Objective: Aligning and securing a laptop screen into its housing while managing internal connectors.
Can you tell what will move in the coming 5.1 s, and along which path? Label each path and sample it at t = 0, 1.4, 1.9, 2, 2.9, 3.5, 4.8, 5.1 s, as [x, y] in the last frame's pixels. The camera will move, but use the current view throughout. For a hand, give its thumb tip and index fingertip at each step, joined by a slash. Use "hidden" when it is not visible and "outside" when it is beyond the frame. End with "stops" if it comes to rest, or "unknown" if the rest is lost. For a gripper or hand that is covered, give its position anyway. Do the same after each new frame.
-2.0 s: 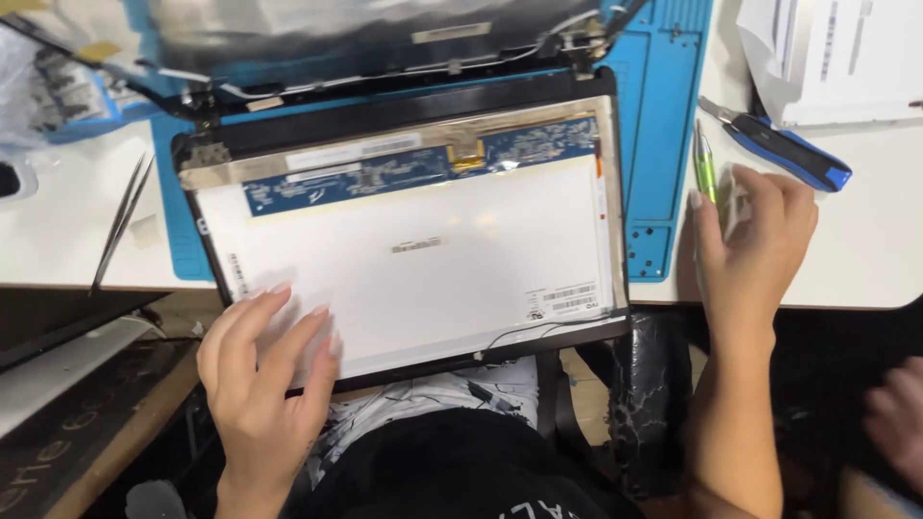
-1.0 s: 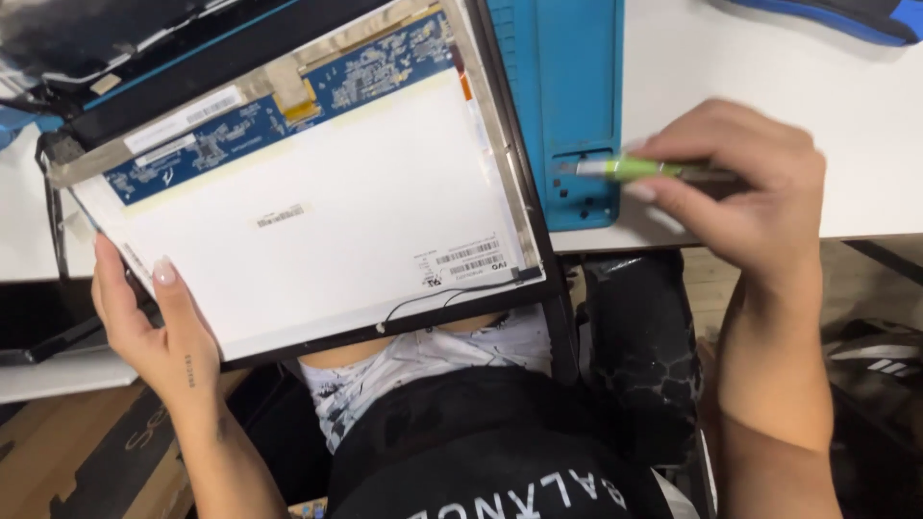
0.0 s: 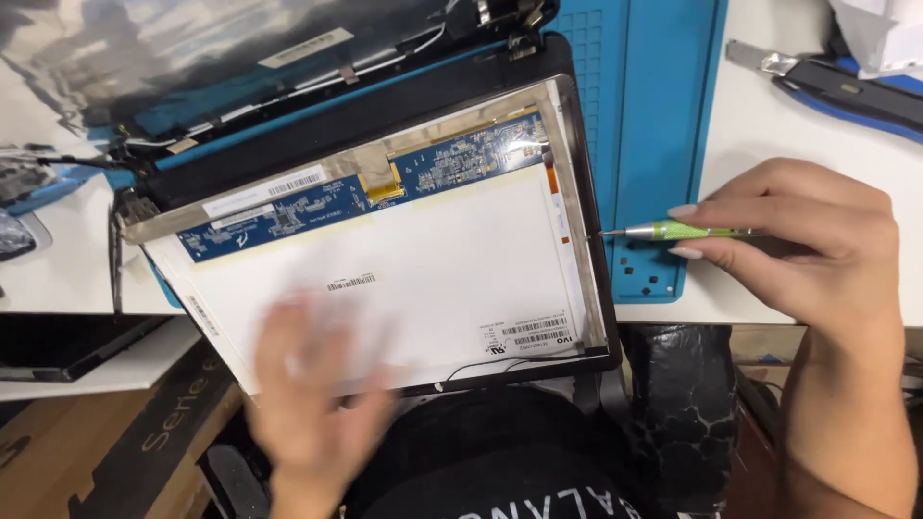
left hand: [382, 355]/[335, 317] [593, 347]/[587, 263] [592, 346]/[587, 263] [592, 347]/[587, 264] [587, 340]/[588, 268] stops
right hand: [676, 247]/[687, 213] [678, 248]/[695, 224] [678, 266]/[704, 205] [686, 244]/[699, 217] [686, 254]/[682, 209] [675, 262]/[676, 208] [661, 260]/[661, 225] [665, 261]/[654, 225]

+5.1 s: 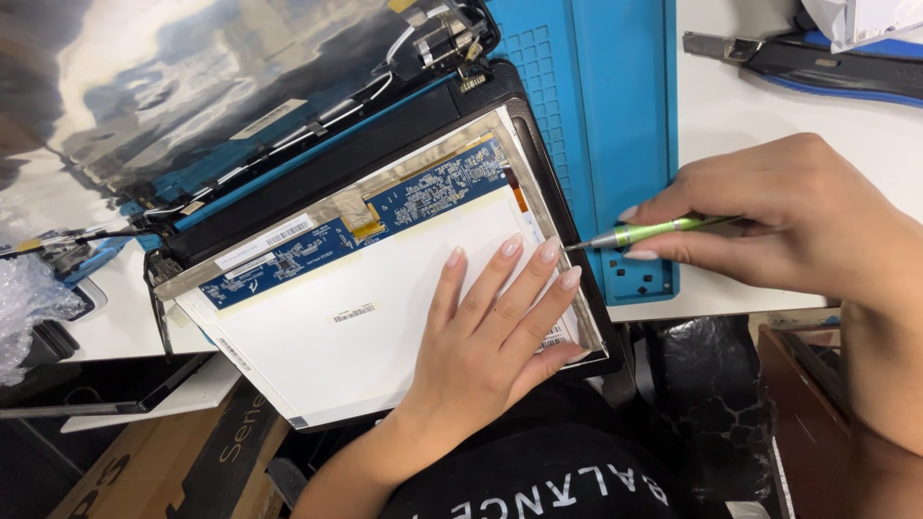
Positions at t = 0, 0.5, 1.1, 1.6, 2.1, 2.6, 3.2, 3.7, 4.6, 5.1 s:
green precision screwdriver: [660, 229] [662, 228] [663, 229] [664, 229] [678, 236] [670, 260] [648, 111] [645, 82] [718, 58] [711, 73]
left hand: [588, 341]/[575, 275] [588, 340]/[575, 276] [588, 341]/[576, 277] [587, 341]/[578, 278] [586, 347]/[581, 287] [581, 363]/[576, 301] [494, 387]/[482, 356] [442, 368]/[433, 342] outside/[595, 12] outside/[595, 15]
right hand: [643, 265]/[630, 229] [645, 261]/[631, 234] [640, 271]/[618, 233] [640, 266]/[616, 238] [643, 270]/[620, 241] [641, 279]/[623, 257] [639, 112]/[642, 54] [638, 91]/[641, 35] [725, 82]/[735, 34] [716, 91]/[724, 44]

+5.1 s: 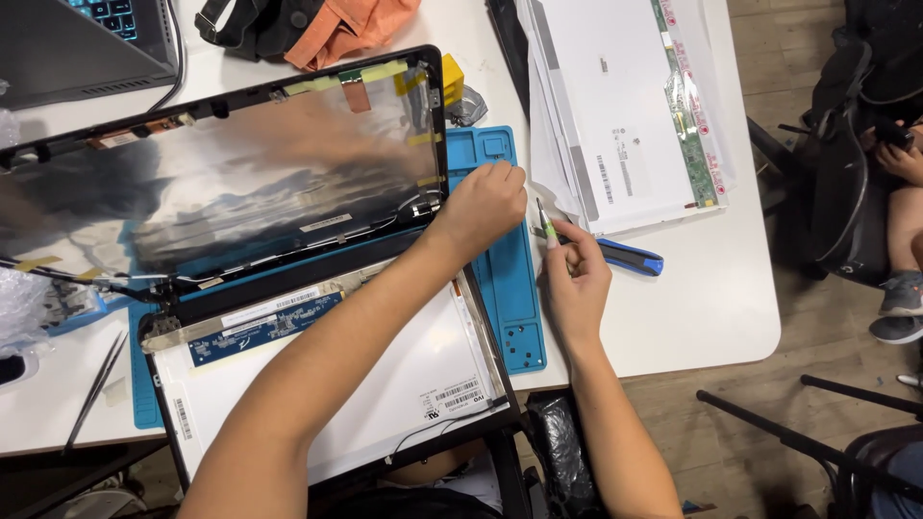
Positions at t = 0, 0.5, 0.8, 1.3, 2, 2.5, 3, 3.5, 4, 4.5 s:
green precision screwdriver: [551, 235] [557, 233] [555, 233] [571, 253] [398, 481] [340, 497] [221, 496] [208, 493] [163, 438] [160, 479]
left hand: [498, 178]/[502, 208] [502, 184]/[502, 200] [508, 228]/[508, 229] [290, 478]/[296, 464] outside outside outside outside [53, 514]/outside outside
right hand: [554, 242]/[554, 225] [558, 241]/[559, 224] [560, 240]/[558, 223] [569, 264]/[570, 244] [406, 495]/[399, 468] [343, 515]/[341, 484] [228, 509]/[220, 491] [216, 513]/[205, 487] [177, 451]/[160, 439] [164, 499]/[162, 475]

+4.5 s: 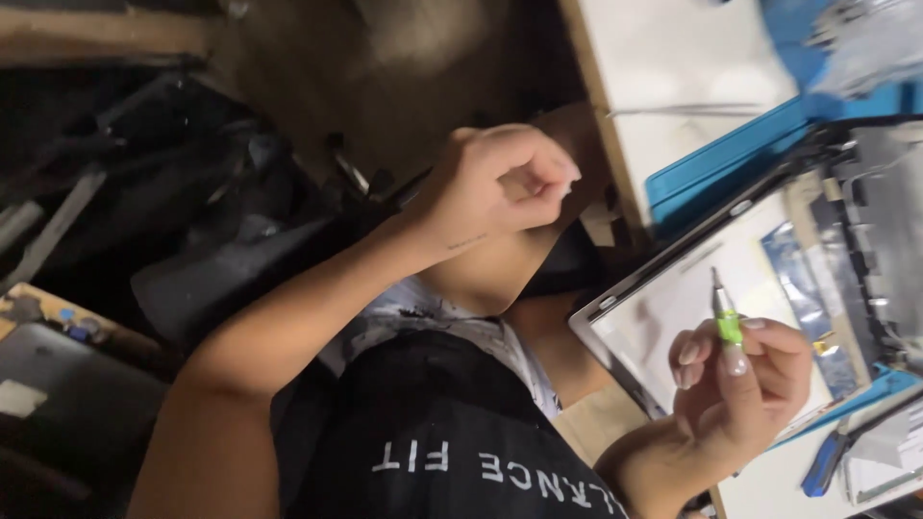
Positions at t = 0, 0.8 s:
green precision screwdriver: [728, 324] [756, 394]
left hand: [563, 183]/[559, 187] [646, 321]/[645, 303]
right hand: [732, 356]/[745, 334] [756, 417]/[767, 398]

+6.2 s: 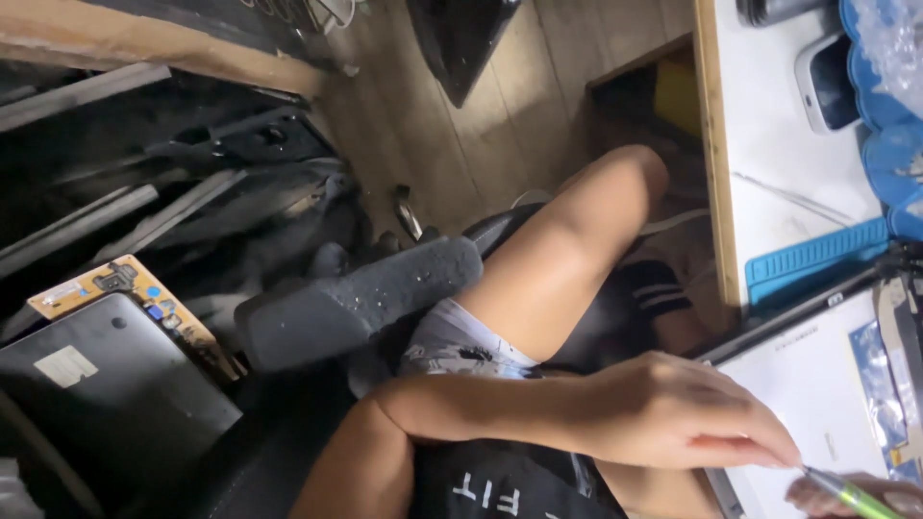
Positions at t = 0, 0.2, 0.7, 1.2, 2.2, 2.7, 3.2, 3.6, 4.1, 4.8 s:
green precision screwdriver: [862, 500] [830, 503] [789, 490] [790, 489] [678, 444] [647, 339] [642, 341] [640, 330] [652, 331] [665, 328]
left hand: [772, 468]/[792, 458] [771, 498]/[785, 472] [770, 488]/[777, 460] [780, 500]/[791, 457] [746, 480]/[765, 456] [673, 370]/[688, 344] [664, 361]/[668, 339] [669, 339]/[670, 338] [678, 335]/[676, 336] [685, 322]/[678, 335]
right hand: [837, 502]/[811, 491] outside/[860, 500] [827, 506]/[795, 480] [830, 502]/[794, 483] [666, 400]/[652, 421] [626, 448]/[613, 441] [669, 400]/[729, 375] [669, 402]/[723, 372] [664, 400]/[718, 374] [662, 398]/[715, 371]

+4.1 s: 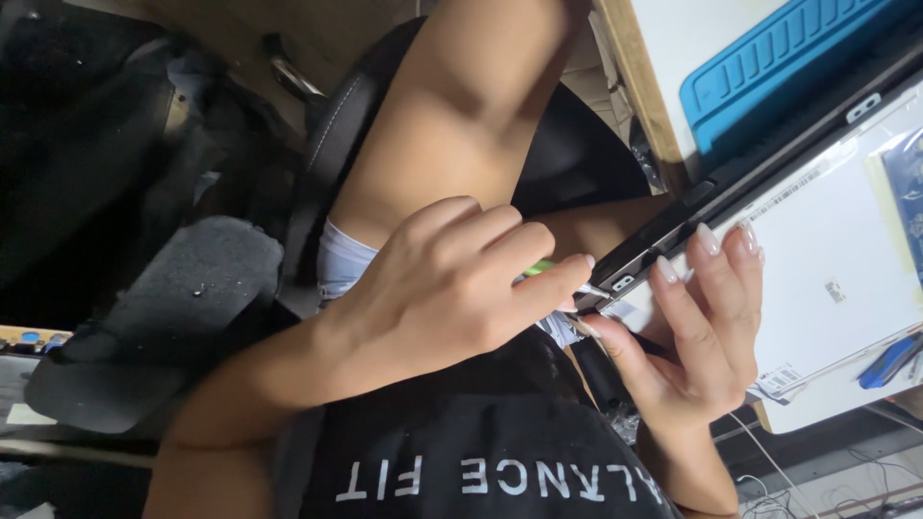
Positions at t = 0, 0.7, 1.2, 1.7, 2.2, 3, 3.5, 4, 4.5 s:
left hand: [573, 262]/[569, 265] [567, 258]/[568, 269] [575, 257]/[575, 262] [563, 260]/[556, 281] [584, 271]/[563, 284] [564, 265]/[547, 302] [547, 252]/[542, 293] [544, 249]/[549, 282] [550, 238]/[546, 289]

